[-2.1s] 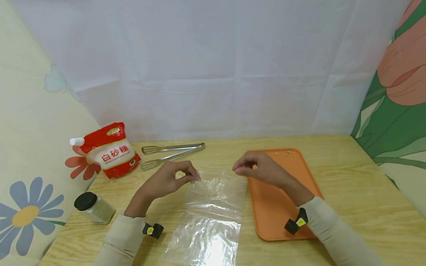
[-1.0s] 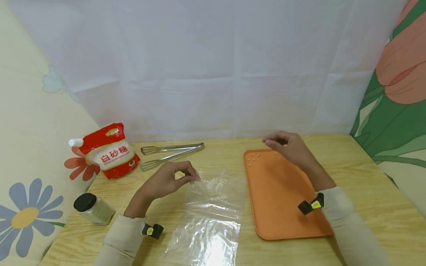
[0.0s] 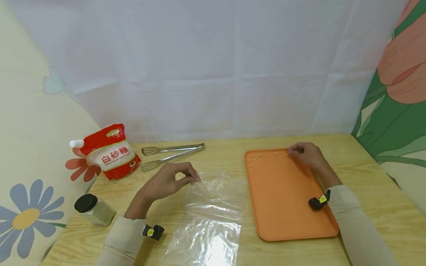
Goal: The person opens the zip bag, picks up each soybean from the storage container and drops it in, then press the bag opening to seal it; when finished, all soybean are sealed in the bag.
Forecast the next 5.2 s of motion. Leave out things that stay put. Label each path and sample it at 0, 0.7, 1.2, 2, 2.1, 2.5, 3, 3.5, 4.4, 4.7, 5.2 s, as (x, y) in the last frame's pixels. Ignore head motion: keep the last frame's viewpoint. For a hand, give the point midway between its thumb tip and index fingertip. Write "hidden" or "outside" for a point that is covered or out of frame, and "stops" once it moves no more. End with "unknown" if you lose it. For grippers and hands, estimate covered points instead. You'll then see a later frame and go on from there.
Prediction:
small pale soybean: (287, 153) (287, 154) (288, 155) (238, 165) (236, 168) (230, 173) hidden hidden hidden hidden hidden
right hand: (273, 151) (271, 152) (272, 151) (226, 163) (223, 166) (218, 173) (229, 159) (264, 136) (275, 149) stops

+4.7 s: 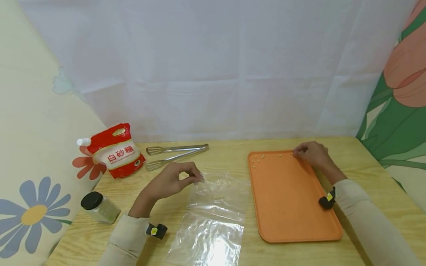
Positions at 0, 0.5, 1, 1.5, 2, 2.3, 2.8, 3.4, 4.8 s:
small pale soybean: (293, 154) (292, 154) (288, 150) (264, 153) (242, 167) (235, 173) hidden hidden hidden
right hand: (278, 152) (278, 152) (273, 149) (250, 153) (230, 166) (223, 170) (225, 168) (263, 142) (274, 152)

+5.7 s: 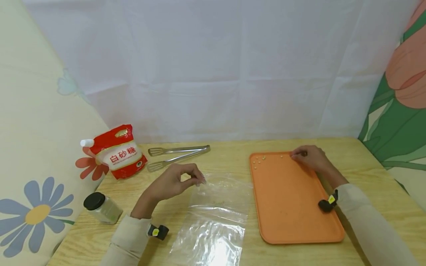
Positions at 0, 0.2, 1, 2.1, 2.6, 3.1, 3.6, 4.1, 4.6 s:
small pale soybean: (291, 157) (291, 156) (266, 160) hidden hidden hidden hidden hidden hidden
right hand: (276, 154) (276, 153) (253, 159) (229, 170) (252, 152) (267, 153) stops

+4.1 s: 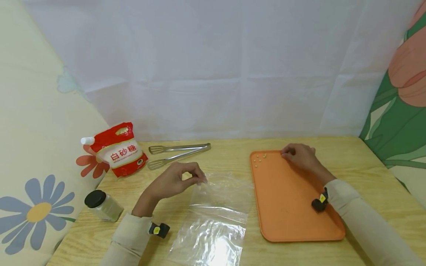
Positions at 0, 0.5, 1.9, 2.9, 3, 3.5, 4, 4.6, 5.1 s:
small pale soybean: (282, 154) (282, 156) (248, 167) hidden hidden hidden hidden hidden hidden
right hand: (267, 153) (266, 153) (236, 168) (238, 160) (243, 156) (256, 151) (251, 152) stops

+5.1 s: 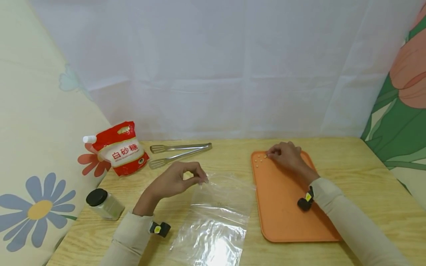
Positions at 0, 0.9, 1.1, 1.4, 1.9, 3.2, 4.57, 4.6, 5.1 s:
small pale soybean: (267, 155) (268, 156) (267, 154) (263, 151) (250, 163) hidden hidden hidden hidden
right hand: (252, 154) (253, 155) (252, 152) (250, 150) (237, 163) (244, 153) (250, 155) stops

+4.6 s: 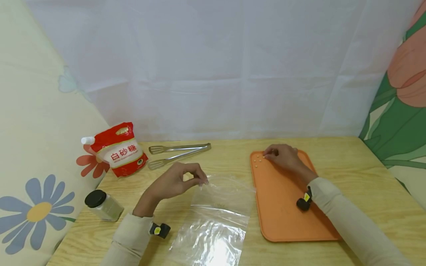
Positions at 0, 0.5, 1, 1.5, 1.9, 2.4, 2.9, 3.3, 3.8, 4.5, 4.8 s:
small pale soybean: (264, 156) (265, 156) (250, 159) (237, 174) (235, 177) hidden hidden hidden hidden hidden hidden
right hand: (250, 155) (250, 153) (236, 159) (226, 172) (223, 176) (230, 163) (250, 152) (249, 155) (249, 157) (248, 157) (244, 157)

